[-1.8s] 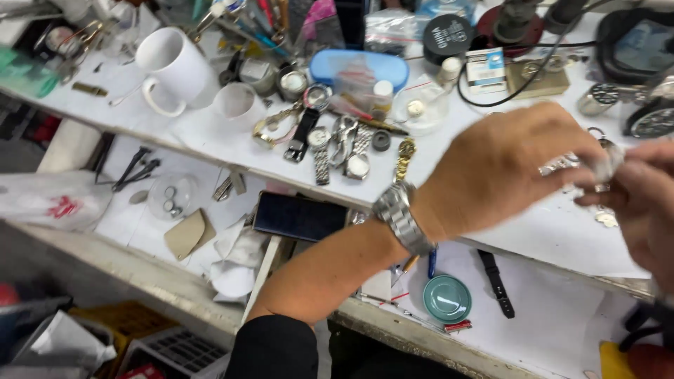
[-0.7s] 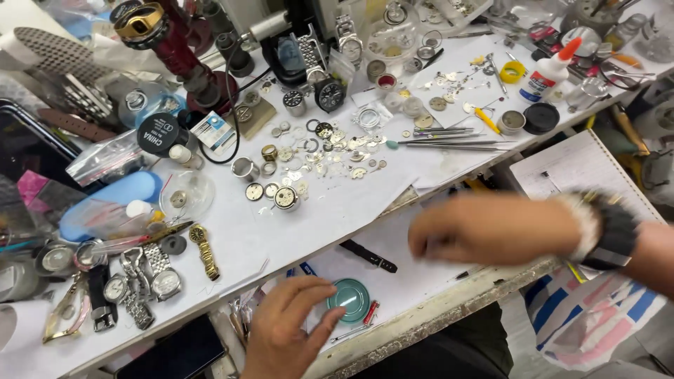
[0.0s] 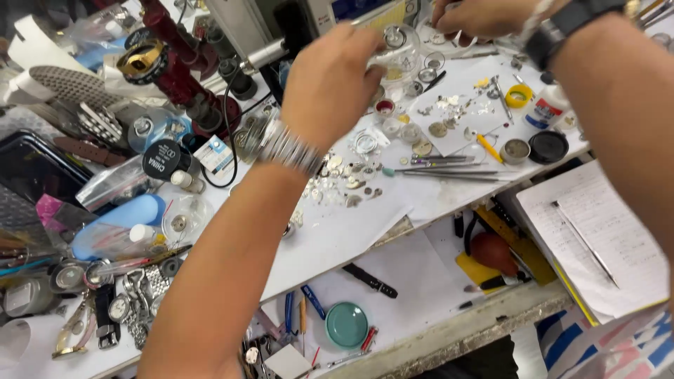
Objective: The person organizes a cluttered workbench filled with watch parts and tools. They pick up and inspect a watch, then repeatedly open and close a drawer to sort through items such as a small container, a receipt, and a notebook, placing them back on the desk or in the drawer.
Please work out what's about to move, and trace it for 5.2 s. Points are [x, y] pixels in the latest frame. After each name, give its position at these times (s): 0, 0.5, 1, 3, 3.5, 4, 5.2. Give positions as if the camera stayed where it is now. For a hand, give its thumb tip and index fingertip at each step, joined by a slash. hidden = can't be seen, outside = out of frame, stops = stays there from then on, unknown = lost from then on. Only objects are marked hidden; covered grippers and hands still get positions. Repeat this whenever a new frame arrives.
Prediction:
wooden-handled pick tool: [303, 316] [303, 316] [303, 316] hidden [308, 301] [295, 300] [240, 271]
left hand: [382, 73]/[377, 58] [380, 34]/[382, 35] [372, 22]/[374, 20] [310, 311]/[300, 287] [304, 324]/[285, 309] [282, 330]/[278, 330] [223, 376]/[188, 362]
right hand: [439, 27]/[435, 30] [444, 33]/[439, 40] [426, 64]/[413, 40] [450, 311]/[430, 285] [317, 308]/[311, 299] [321, 262]/[337, 259] [212, 308]/[189, 286]

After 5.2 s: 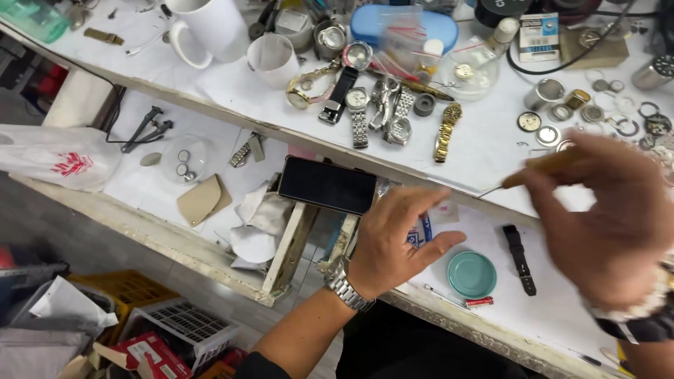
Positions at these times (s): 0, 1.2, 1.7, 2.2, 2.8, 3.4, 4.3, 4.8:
blue-handled cutters: [421, 227] [421, 227] [427, 216] [433, 252] [421, 231] [421, 231] hidden hidden
wooden-handled pick tool: [542, 168] hidden hidden hidden [394, 219] stops
light blue business card: hidden hidden hidden [489, 257] [497, 263] [548, 247] hidden hidden
left hand: [463, 238]/[452, 202] [491, 143]/[490, 144] [432, 254]/[434, 230] [444, 239]/[436, 229] [497, 253]/[498, 240] [515, 246]/[516, 241] [422, 226]/[422, 204] [412, 225]/[408, 209]
right hand: [518, 179]/[570, 145] [549, 302]/[553, 283] [447, 221]/[458, 224] [513, 260]/[513, 253] [518, 286]/[522, 283] [563, 267]/[566, 265] [386, 234]/[392, 242] [374, 231]/[372, 233]

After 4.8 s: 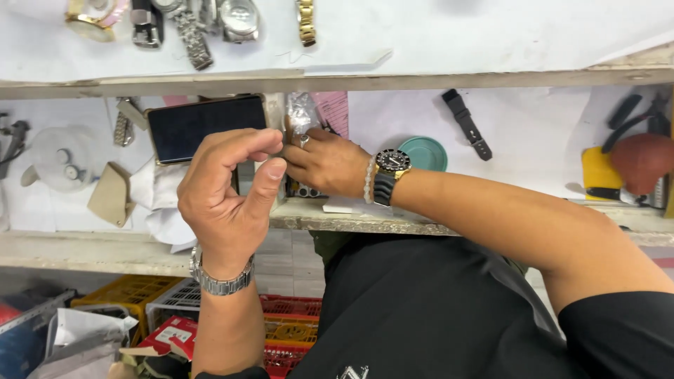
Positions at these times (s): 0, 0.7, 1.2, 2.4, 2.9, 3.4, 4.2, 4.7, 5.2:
round teal lid: [423, 155] [421, 164] [525, 139] outside hidden hidden hidden hidden outside
blue-handled cutters: hidden [361, 171] [349, 157] stops
left hand: [277, 158]/[271, 137] [353, 174]/[359, 170] [410, 189]/[396, 173] [540, 177]/[558, 178] [516, 215]/[517, 186] [526, 217]/[529, 189] [527, 218]/[528, 186] [594, 245]/[599, 201] [634, 149]/[656, 118]
right hand: [292, 164]/[291, 166] [427, 164]/[421, 132] [564, 130]/[554, 107] outside unknown

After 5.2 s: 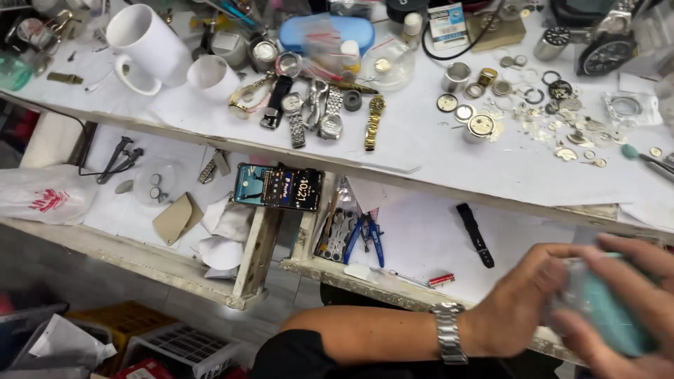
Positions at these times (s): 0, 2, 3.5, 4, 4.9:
white paper receipt: hidden hidden [406, 207] [471, 270] [501, 247]
left hand: [560, 265]/[590, 255] [415, 272]/[418, 243] [382, 214]/[391, 188] [441, 259]/[443, 264] [488, 263]/[483, 221]
right hand: [570, 321]/[596, 253] [595, 278]/[592, 260] [557, 246]/[580, 258] [485, 275]/[489, 230] [533, 247]/[547, 222]

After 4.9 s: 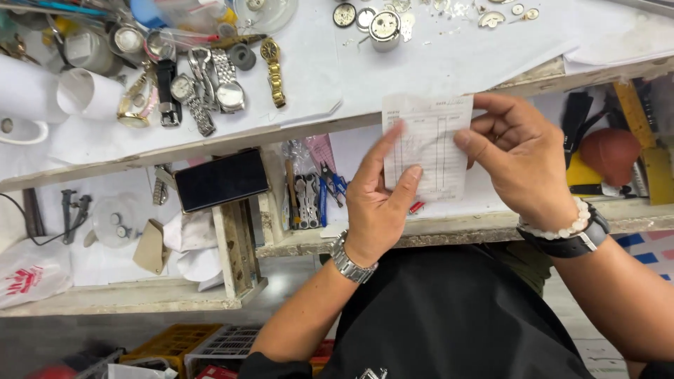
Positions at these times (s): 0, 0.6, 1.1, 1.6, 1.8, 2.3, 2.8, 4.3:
white paper receipt: [427, 147] [428, 148] [422, 147] [417, 143] [416, 142] [415, 142] [411, 134] [414, 123]
left hand: [416, 170]/[396, 128] [402, 162]/[394, 127] [395, 159]/[384, 126] [387, 158]/[377, 121] [385, 156]/[375, 121] [383, 154]/[372, 117] [380, 148]/[369, 111] [381, 139]/[370, 104]
right hand: [459, 134]/[467, 101] [461, 148]/[465, 118] [456, 146]/[461, 115] [452, 143]/[456, 111] [451, 141]/[455, 108] [451, 138]/[456, 105] [447, 132]/[452, 99] [451, 124]/[456, 92]

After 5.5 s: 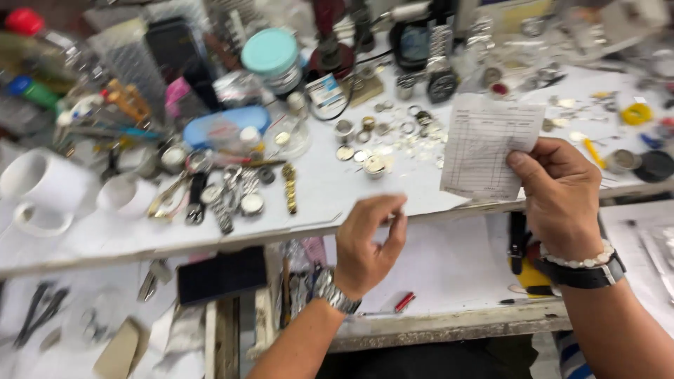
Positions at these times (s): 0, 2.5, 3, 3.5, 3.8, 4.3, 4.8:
white paper receipt: [490, 148] hidden hidden hidden [430, 248] [434, 252] [645, 222]
left hand: [401, 217]/[402, 199] [419, 265]/[423, 254] [429, 263]/[432, 251] [434, 274]/[434, 251] [409, 256]/[407, 246] [413, 261]/[419, 245] [462, 266]/[461, 246]

